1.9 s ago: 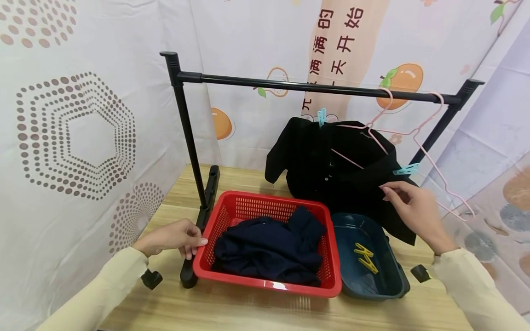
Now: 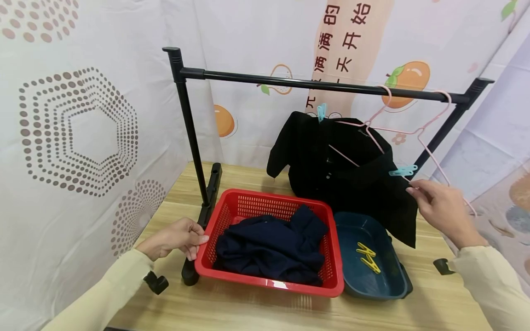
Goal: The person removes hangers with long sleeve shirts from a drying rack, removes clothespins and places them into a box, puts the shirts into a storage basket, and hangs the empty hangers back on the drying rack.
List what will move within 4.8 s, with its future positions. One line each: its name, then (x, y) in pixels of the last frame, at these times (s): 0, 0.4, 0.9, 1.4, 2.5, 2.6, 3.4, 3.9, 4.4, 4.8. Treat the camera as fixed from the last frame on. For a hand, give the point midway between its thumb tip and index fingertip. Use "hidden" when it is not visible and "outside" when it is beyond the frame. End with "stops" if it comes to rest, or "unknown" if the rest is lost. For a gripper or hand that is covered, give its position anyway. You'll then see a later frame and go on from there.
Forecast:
black long sleeve shirt: (344, 173) (329, 172) (323, 170) (319, 174) (292, 185) (290, 189) (275, 225) (272, 230) stops
pink wire hanger: (365, 134) (340, 134) (325, 128) (324, 121) (290, 147) (288, 150) (279, 190) (273, 204) (270, 212) (271, 212)
light blue clothespin: (403, 171) (384, 164) (374, 155) (381, 150) (358, 174) (357, 176) (338, 214) (329, 225) (322, 233) (322, 234)
light blue clothespin: (321, 112) (295, 116) (281, 115) (273, 109) (226, 147) (224, 152) (219, 196) (219, 213) (218, 221) (221, 220)
left hand: (202, 243) (204, 244) (206, 245) (205, 246) (205, 244) (204, 244) (201, 247) (198, 253) (196, 254) (191, 234)
right hand: (411, 191) (394, 180) (389, 171) (396, 166) (373, 190) (372, 193) (353, 229) (342, 241) (336, 249) (335, 251)

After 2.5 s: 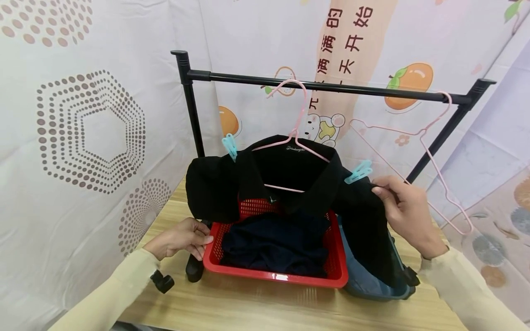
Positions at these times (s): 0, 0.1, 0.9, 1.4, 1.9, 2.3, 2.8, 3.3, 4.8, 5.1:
black long sleeve shirt: (294, 184) (292, 188) (278, 224) (274, 228) stops
pink wire hanger: (292, 147) (291, 150) (281, 189) (276, 203) (272, 211) (274, 211) (274, 208) stops
light blue clothespin: (359, 173) (358, 175) (340, 212) (330, 224) (324, 232) (324, 233) (324, 229) (324, 229) (320, 222) (320, 223)
light blue clothespin: (230, 146) (228, 151) (223, 194) (223, 210) (222, 218) (225, 217) stops
left hand: (209, 241) (208, 241) (205, 244) (202, 250) (200, 251) (196, 231) (200, 220) (206, 227) (207, 230) (206, 233)
right hand: (374, 190) (373, 192) (355, 228) (344, 240) (337, 248) (336, 250) (337, 247) (338, 243) (322, 220) (322, 222)

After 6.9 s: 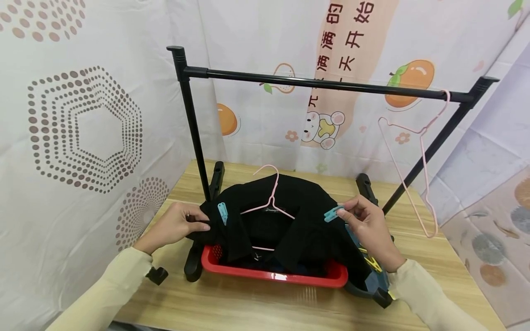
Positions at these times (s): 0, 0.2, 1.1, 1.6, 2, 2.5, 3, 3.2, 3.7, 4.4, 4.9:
light blue clothespin: (333, 214) (334, 215) (342, 217) (353, 220) (362, 221) (372, 226) (379, 228) (379, 230) (375, 236) (372, 238) (367, 242)
right hand: (339, 212) (340, 213) (346, 213) (357, 216) (365, 219) (377, 222) (382, 225) (380, 227) (375, 235) stops

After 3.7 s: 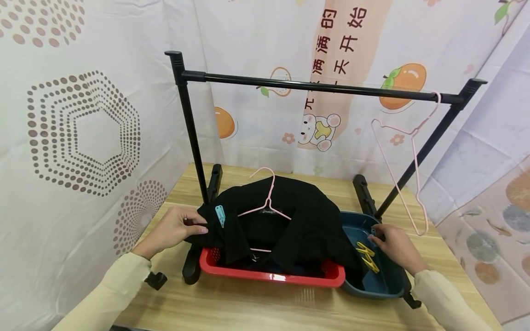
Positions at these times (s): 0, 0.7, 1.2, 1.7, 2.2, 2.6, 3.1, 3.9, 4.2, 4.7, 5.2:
pink wire hanger: (268, 208) (268, 208) (268, 208) (268, 208) (269, 207) (269, 207) (269, 207) (269, 207) (269, 196) (273, 187) (273, 191)
right hand: (372, 235) (372, 238) (369, 237) (355, 230) (341, 225) (326, 219) (303, 217) (268, 217) (254, 215) (234, 213) (223, 205)

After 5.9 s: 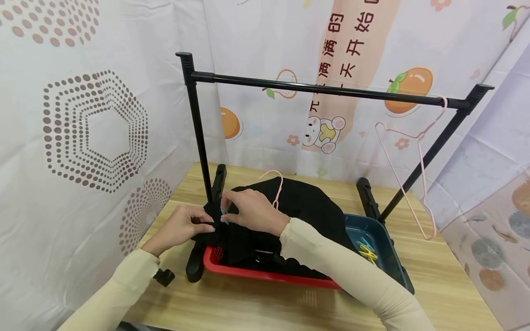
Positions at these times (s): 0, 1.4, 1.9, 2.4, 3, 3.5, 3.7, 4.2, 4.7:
pink wire hanger: (276, 203) (276, 205) (277, 202) (279, 189) (278, 187) (276, 190) (272, 206) (272, 211) (274, 211)
light blue clothespin: (224, 218) (221, 212) (228, 209) (236, 205) (249, 203) (258, 207) (264, 208) (277, 207) (286, 209)
right hand: (218, 216) (215, 212) (221, 209) (232, 203) (247, 202) (258, 206) (264, 208) (278, 206) (288, 207)

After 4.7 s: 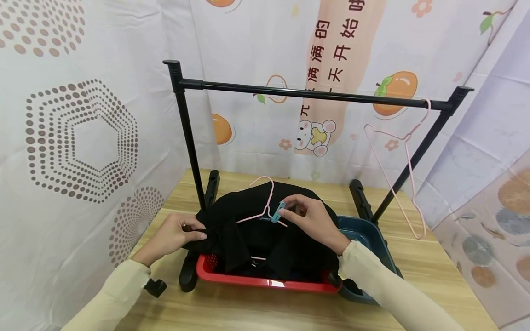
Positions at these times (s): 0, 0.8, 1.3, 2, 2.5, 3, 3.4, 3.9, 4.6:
light blue clothespin: (278, 212) (297, 209) (309, 209) (327, 221) (333, 225) (343, 226) (349, 232) (352, 236) (349, 238)
right hand: (280, 210) (302, 207) (315, 208) (331, 219) (339, 224) (350, 225) (355, 231) (355, 237) (348, 243)

